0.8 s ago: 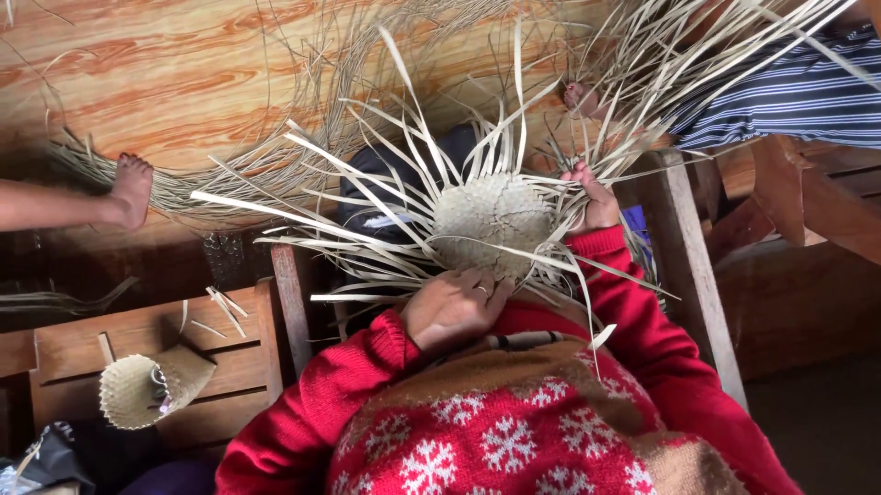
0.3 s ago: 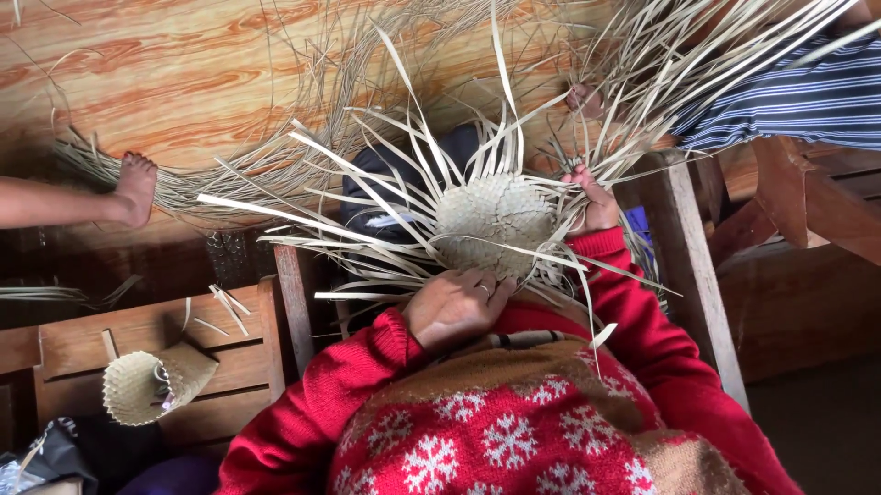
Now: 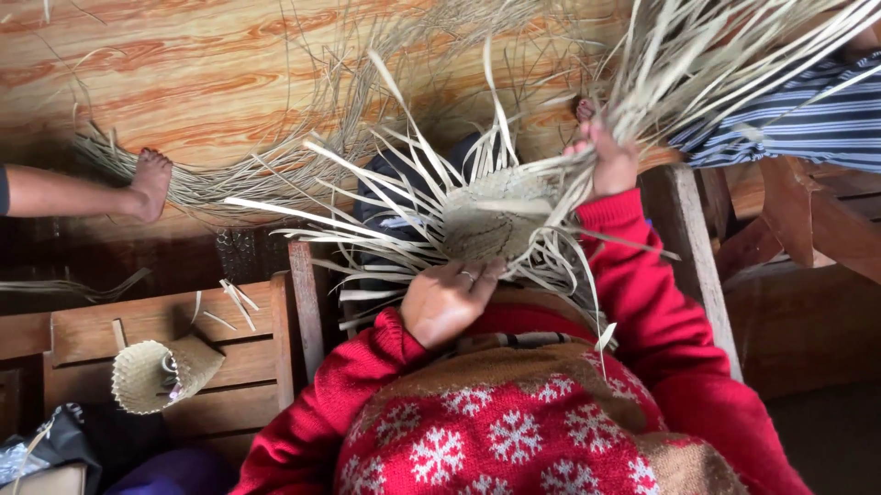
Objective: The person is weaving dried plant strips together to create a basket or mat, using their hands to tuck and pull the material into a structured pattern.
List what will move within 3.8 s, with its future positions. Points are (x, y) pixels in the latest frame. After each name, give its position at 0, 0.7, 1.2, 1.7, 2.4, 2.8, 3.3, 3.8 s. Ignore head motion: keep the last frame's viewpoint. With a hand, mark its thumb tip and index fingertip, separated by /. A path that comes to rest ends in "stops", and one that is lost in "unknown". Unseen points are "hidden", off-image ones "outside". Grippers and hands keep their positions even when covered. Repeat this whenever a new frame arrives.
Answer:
partly woven straw basket with loose strips: (497, 216) (437, 222) (451, 218) (450, 213) (444, 214) (445, 214) (443, 211) (445, 224)
left hand: (474, 267)/(490, 253) (432, 271)/(406, 231) (429, 221)/(430, 203) (430, 218)/(431, 226) (444, 238)/(445, 243) (445, 241)/(451, 236) (445, 236)/(451, 233) (444, 235)/(442, 244)
right hand: (593, 126)/(588, 125) (316, 164)/(324, 141) (423, 169)/(406, 161) (455, 204)/(432, 184) (439, 224)/(436, 211) (461, 244)/(460, 253) (460, 242)/(451, 246) (437, 212)/(430, 211)

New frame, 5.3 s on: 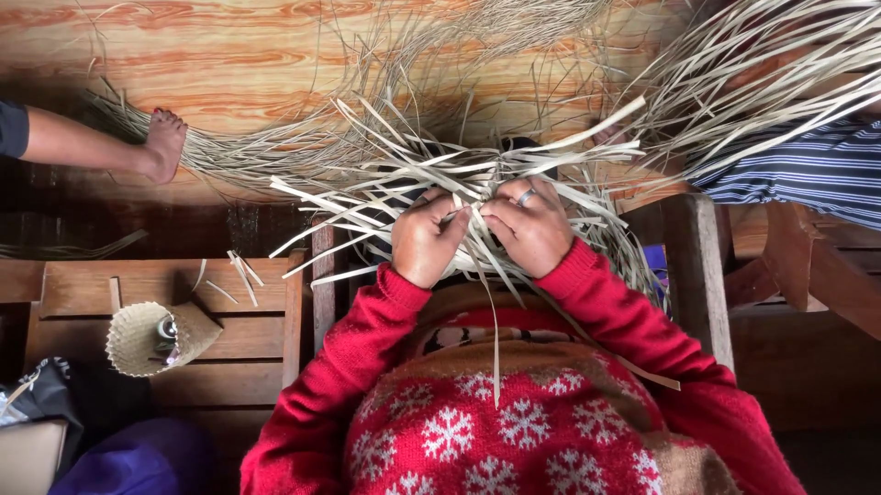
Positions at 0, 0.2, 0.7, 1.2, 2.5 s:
left hand: (468, 211)/(465, 214) (469, 213)/(463, 219) (482, 228)/(482, 219) (468, 203)/(468, 203) (464, 203)/(458, 200)
right hand: (485, 213)/(486, 211) (480, 218)/(483, 214) (482, 194)/(481, 198) (484, 199)/(478, 196) (452, 285)/(464, 286)

